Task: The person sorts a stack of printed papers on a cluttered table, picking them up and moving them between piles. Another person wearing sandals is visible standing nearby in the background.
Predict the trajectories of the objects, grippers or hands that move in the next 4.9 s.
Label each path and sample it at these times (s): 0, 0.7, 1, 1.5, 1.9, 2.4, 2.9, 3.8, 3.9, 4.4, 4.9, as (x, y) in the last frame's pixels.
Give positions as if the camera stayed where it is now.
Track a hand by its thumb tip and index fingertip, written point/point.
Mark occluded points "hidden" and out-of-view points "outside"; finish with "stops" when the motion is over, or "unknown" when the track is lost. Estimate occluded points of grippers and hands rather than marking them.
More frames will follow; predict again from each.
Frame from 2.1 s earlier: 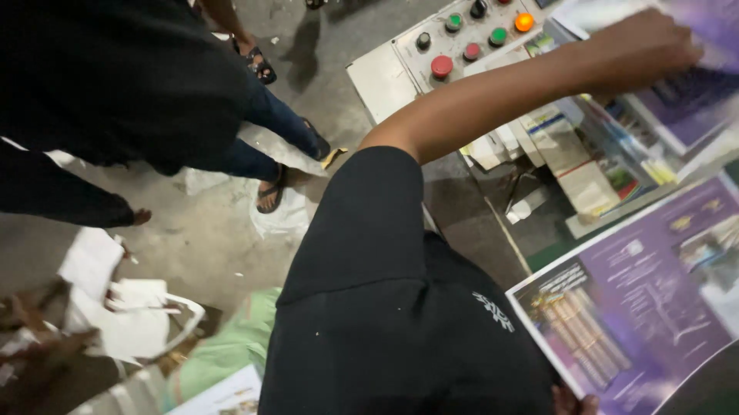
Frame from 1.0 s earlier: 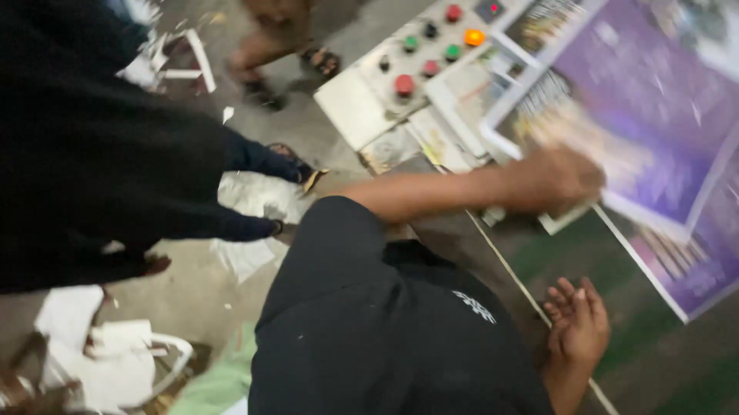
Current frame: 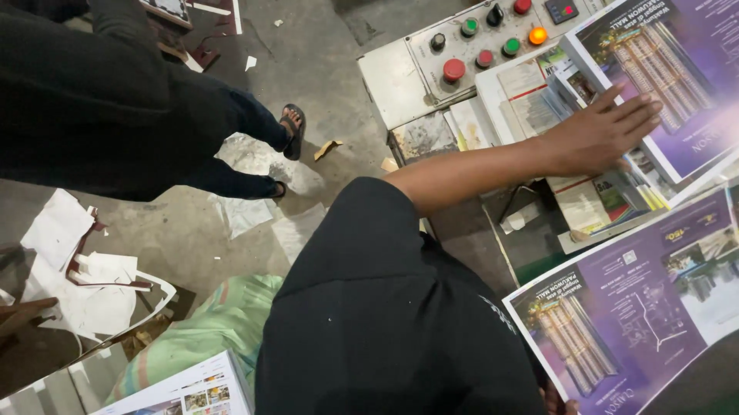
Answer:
purple printed brochure sheet: (647, 305) outside outside (735, 322) (735, 322) hidden hidden hidden hidden hidden hidden
purple printed brochure sheet: (687, 58) (727, 148) outside (725, 144) (686, 206) (641, 323) (734, 311) outside outside hidden hidden
purple printed brochure sheet: hidden hidden hidden (652, 40) (652, 40) (711, 71) (700, 121) outside outside (722, 217) (668, 317)
purple printed brochure sheet: hidden hidden hidden hidden hidden hidden hidden (724, 162) (724, 162) (724, 162) outside
right hand: (583, 391)/(575, 372) (606, 383)/(620, 381) (640, 374)/(641, 366) (607, 321)/(607, 309) (625, 337)/(632, 318) (584, 402)/(576, 381) (601, 386)/(610, 379) (622, 341)/(626, 331) (604, 328)/(610, 314) (644, 354)/(636, 334) (605, 397)/(603, 383)

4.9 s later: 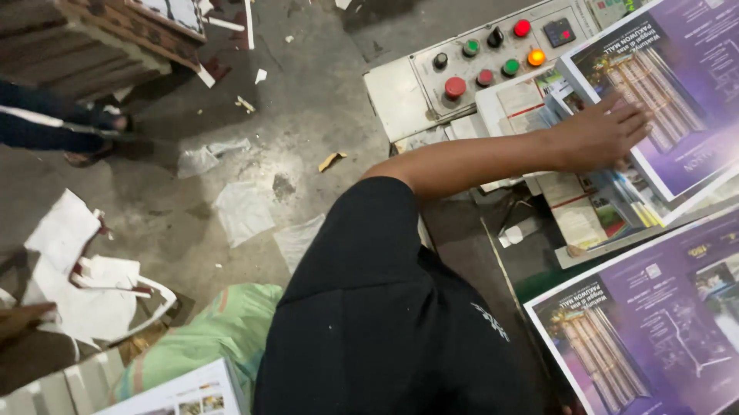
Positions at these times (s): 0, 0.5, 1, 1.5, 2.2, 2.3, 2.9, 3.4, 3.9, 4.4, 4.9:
purple printed brochure sheet: (658, 323) (669, 314) outside outside hidden hidden hidden hidden hidden hidden hidden
purple printed brochure sheet: (681, 75) (654, 122) (695, 98) outside (700, 304) (709, 300) outside outside outside outside hidden
purple printed brochure sheet: hidden (680, 172) (680, 172) (680, 172) (716, 81) (716, 100) outside outside (647, 332) (688, 337) outside
purple printed brochure sheet: hidden hidden hidden hidden hidden (697, 149) (697, 149) (697, 149) (714, 93) (719, 117) outside
left hand: (624, 169)/(649, 126) (610, 142)/(614, 136) (611, 123)/(615, 126) (611, 268)/(633, 264) (624, 124)/(630, 108) (645, 119)/(649, 109) (684, 114)/(688, 113) (601, 297)/(628, 290) (626, 153)/(628, 137) (692, 146)/(689, 139) (632, 197)/(648, 193)
right hand: (607, 410)/(604, 396) (581, 388)/(593, 384) (670, 320)/(664, 311) (601, 288)/(603, 271) (603, 396)/(605, 386) (609, 387)/(607, 377) (635, 344)/(638, 337) (619, 313)/(621, 301) outside (573, 414)/(573, 403) (648, 348)/(637, 340)

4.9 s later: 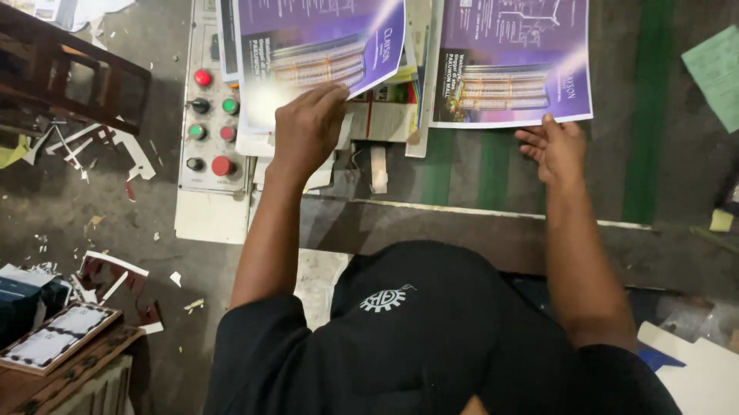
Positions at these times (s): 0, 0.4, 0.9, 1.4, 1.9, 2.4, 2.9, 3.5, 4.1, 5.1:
purple printed brochure sheet: (514, 29) outside outside hidden hidden hidden hidden hidden hidden hidden
purple printed brochure sheet: (321, 35) (371, 18) (482, 55) (511, 88) (507, 30) outside outside hidden hidden hidden
purple printed brochure sheet: (227, 40) (227, 40) outside (254, 17) (271, 6) outside (489, 51) (514, 90) (512, 33) outside
purple printed brochure sheet: hidden hidden hidden (343, 28) (343, 28) (343, 28) (343, 28) (237, 4) outside (467, 79)
left hand: (344, 103)/(343, 92) (426, 157)/(426, 141) (335, 62)/(317, 19) (296, 25)/(295, 21) (303, 49)/(296, 37) (406, 110)/(410, 91) (365, 80)/(368, 75) (285, 13)/(286, 21) (318, 62)/(313, 55) (331, 81)/(313, 37)
right hand: (547, 115)/(537, 116) (476, 169)/(468, 149) (563, 173)/(560, 162) (564, 205)/(560, 197) (556, 147)/(554, 137) (475, 161)/(469, 144) (541, 173)/(535, 163) (557, 207)/(556, 198) (547, 137)/(541, 135) (553, 186)/(547, 180)

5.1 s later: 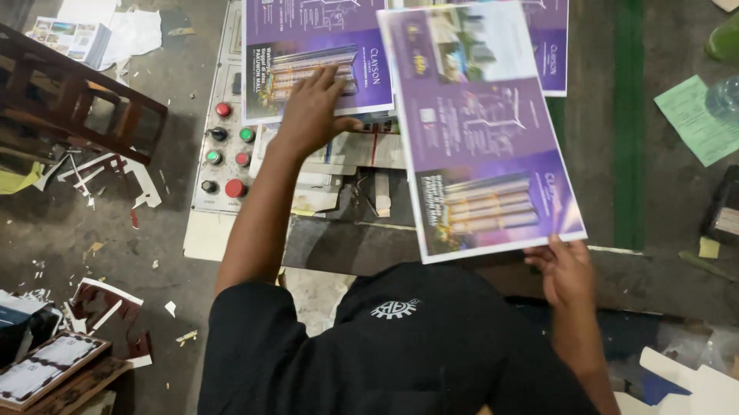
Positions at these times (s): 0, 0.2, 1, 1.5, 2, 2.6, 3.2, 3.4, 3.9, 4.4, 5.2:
purple printed brochure sheet: (479, 129) (512, 142) (518, 110) (540, 57) (540, 57) (540, 57) hidden hidden hidden hidden hidden
purple printed brochure sheet: (314, 29) (309, 27) (360, 79) (416, 81) (491, 128) (515, 159) (532, 116) (528, 69) (528, 69) (528, 69) hidden
purple printed brochure sheet: hidden hidden (325, 40) (325, 40) (325, 40) (307, 44) (376, 79) (408, 71) (424, 99) (521, 160) (520, 130)
purple printed brochure sheet: hidden hidden hidden hidden hidden (299, 58) (299, 58) (299, 58) (299, 58) (322, 11) (375, 66)
left hand: (358, 120)/(348, 82) (347, 109)/(337, 96) (374, 130)/(373, 124) (454, 204)/(459, 182) (359, 107)/(347, 71) (331, 51)/(331, 49) (367, 120)/(364, 116) (403, 144)/(402, 139) (450, 187)/(450, 174) (358, 95)/(346, 76) (382, 115)/(382, 115)
right hand: (553, 235)/(548, 229) (568, 248)/(566, 239) (549, 202)/(543, 201) (480, 201)/(472, 193) (563, 233)/(561, 223) (572, 267)/(567, 261) (565, 218)/(559, 212) (543, 235)/(539, 223) (515, 197)/(513, 182) (579, 261)/(581, 249) (557, 231)/(550, 225)

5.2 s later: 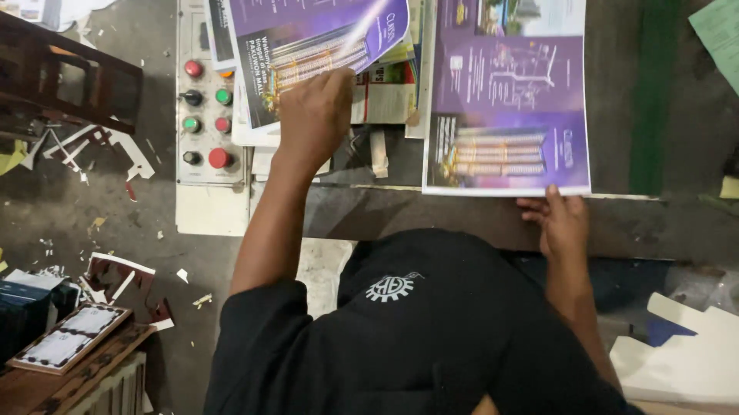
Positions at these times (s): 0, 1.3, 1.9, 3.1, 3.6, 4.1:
purple printed brochure sheet: (508, 78) outside hidden hidden hidden hidden
purple printed brochure sheet: (318, 29) (509, 97) (513, 89) (598, 54) hidden hidden
purple printed brochure sheet: (219, 32) outside (308, 24) (497, 89) (543, 106) (539, 100)
purple printed brochure sheet: hidden hidden (215, 25) hidden hidden (262, 58)
left hand: (348, 81)/(348, 81) (331, 62)/(318, 37) (340, 62)/(341, 50) (461, 122)/(462, 123) unknown
right hand: (552, 185)/(545, 179) (570, 198)/(572, 186) (560, 202)/(559, 194) (573, 183)/(572, 170) (603, 215)/(600, 201) (586, 207)/(583, 199)

